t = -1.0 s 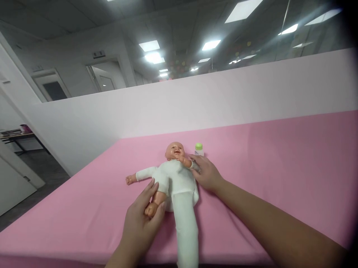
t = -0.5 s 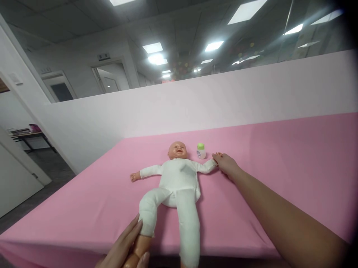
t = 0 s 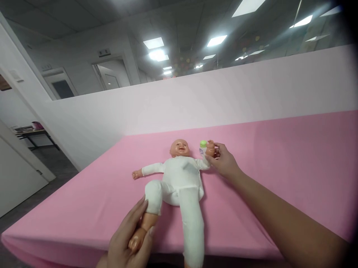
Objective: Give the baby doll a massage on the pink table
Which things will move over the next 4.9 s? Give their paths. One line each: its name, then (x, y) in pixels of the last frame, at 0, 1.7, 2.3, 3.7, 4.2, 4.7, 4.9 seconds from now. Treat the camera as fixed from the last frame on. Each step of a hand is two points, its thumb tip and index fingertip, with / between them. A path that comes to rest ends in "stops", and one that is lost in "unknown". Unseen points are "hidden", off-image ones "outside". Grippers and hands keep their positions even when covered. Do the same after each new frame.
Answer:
baby doll in white onesie: (181, 177) (185, 178) (189, 177) (181, 176) (176, 177) stops
left hand: (149, 227)/(144, 203) (134, 264)/(135, 235) (153, 174)/(151, 159) (153, 163)/(150, 163) (177, 160)/(176, 154) (179, 165)/(184, 160) (176, 164)/(180, 159)
right hand: (207, 155)/(211, 145) (222, 156)/(225, 159) (231, 157)/(231, 157) unknown

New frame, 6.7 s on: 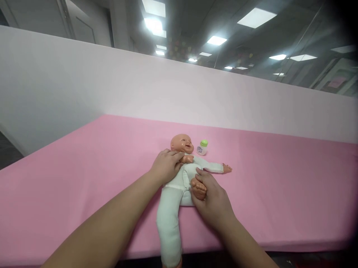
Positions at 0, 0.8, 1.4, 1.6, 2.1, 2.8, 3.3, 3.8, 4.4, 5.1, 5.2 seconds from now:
left hand: (182, 162)/(187, 157) (152, 145)/(151, 147) unknown
right hand: (196, 188)/(194, 178) outside/(215, 252) (216, 226)/(216, 206) (200, 199)/(198, 182) (189, 186)/(188, 177) (217, 265)/(218, 244) (222, 251)/(223, 232) (195, 192)/(193, 180) (196, 201)/(196, 188) outside/(212, 253) outside/(214, 247)

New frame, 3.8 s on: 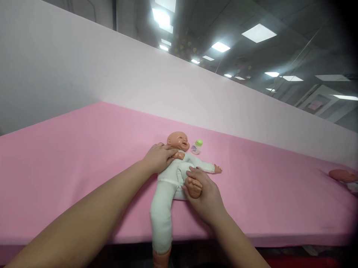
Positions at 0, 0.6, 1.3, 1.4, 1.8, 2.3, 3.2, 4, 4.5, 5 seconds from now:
left hand: (175, 157)/(179, 152) (166, 143)/(166, 145) (151, 137)/(150, 144) (152, 137)/(151, 142) (176, 157)/(179, 152) (176, 157)/(177, 153) (149, 137)/(148, 139) (176, 159)/(181, 154) (157, 139)/(156, 138) (150, 136)/(149, 140)
right hand: (187, 187)/(187, 175) (188, 194)/(189, 183) (198, 257)/(199, 239) (198, 254)/(201, 234) (193, 200)/(193, 185) (180, 181)/(178, 170) (198, 249)/(194, 226) (184, 181)/(181, 169) (190, 191)/(190, 176) (192, 251)/(190, 229)

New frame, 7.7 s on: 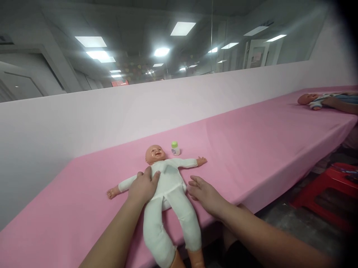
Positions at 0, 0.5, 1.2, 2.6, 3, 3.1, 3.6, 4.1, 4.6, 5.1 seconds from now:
baby doll in white onesie: (164, 179) (157, 177) (135, 182) (153, 174) (154, 173) (153, 173) (151, 174) (155, 173) stops
left hand: (158, 171)/(152, 172) (149, 169)/(144, 168) unknown
right hand: (189, 186)/(188, 178) (160, 167)/(158, 171) (158, 174)/(152, 174) (161, 168)/(164, 157) (166, 166)/(169, 168) (168, 165)/(173, 169) (157, 180)/(158, 166) (158, 198)/(157, 167) (171, 185)/(162, 161) (162, 180)/(163, 182)

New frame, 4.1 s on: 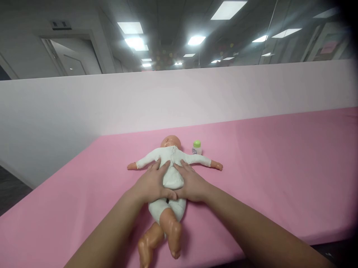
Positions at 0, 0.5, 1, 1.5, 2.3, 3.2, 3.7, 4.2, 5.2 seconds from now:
left hand: (176, 197)/(168, 161) (172, 201)/(169, 163) (170, 178)/(169, 186) (168, 175)/(166, 184) (166, 176)/(165, 183) (169, 175)/(172, 174) (168, 175)/(172, 163) (168, 175)/(170, 157) (168, 178)/(169, 156)
right hand: (172, 199)/(175, 163) (189, 188)/(181, 158) (178, 179)/(179, 182) (177, 180)/(182, 182) (177, 179)/(176, 181) (176, 174)/(174, 173) (177, 172)/(172, 163) (177, 173)/(173, 159) (176, 175)/(176, 156)

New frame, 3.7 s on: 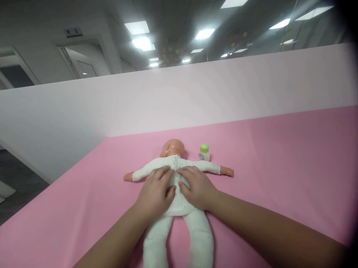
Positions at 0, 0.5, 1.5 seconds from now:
left hand: (171, 185)/(175, 171) (171, 185)/(173, 165) (171, 188)/(172, 162)
right hand: (181, 182)/(176, 171) (181, 184)/(177, 167) (180, 185)/(180, 162)

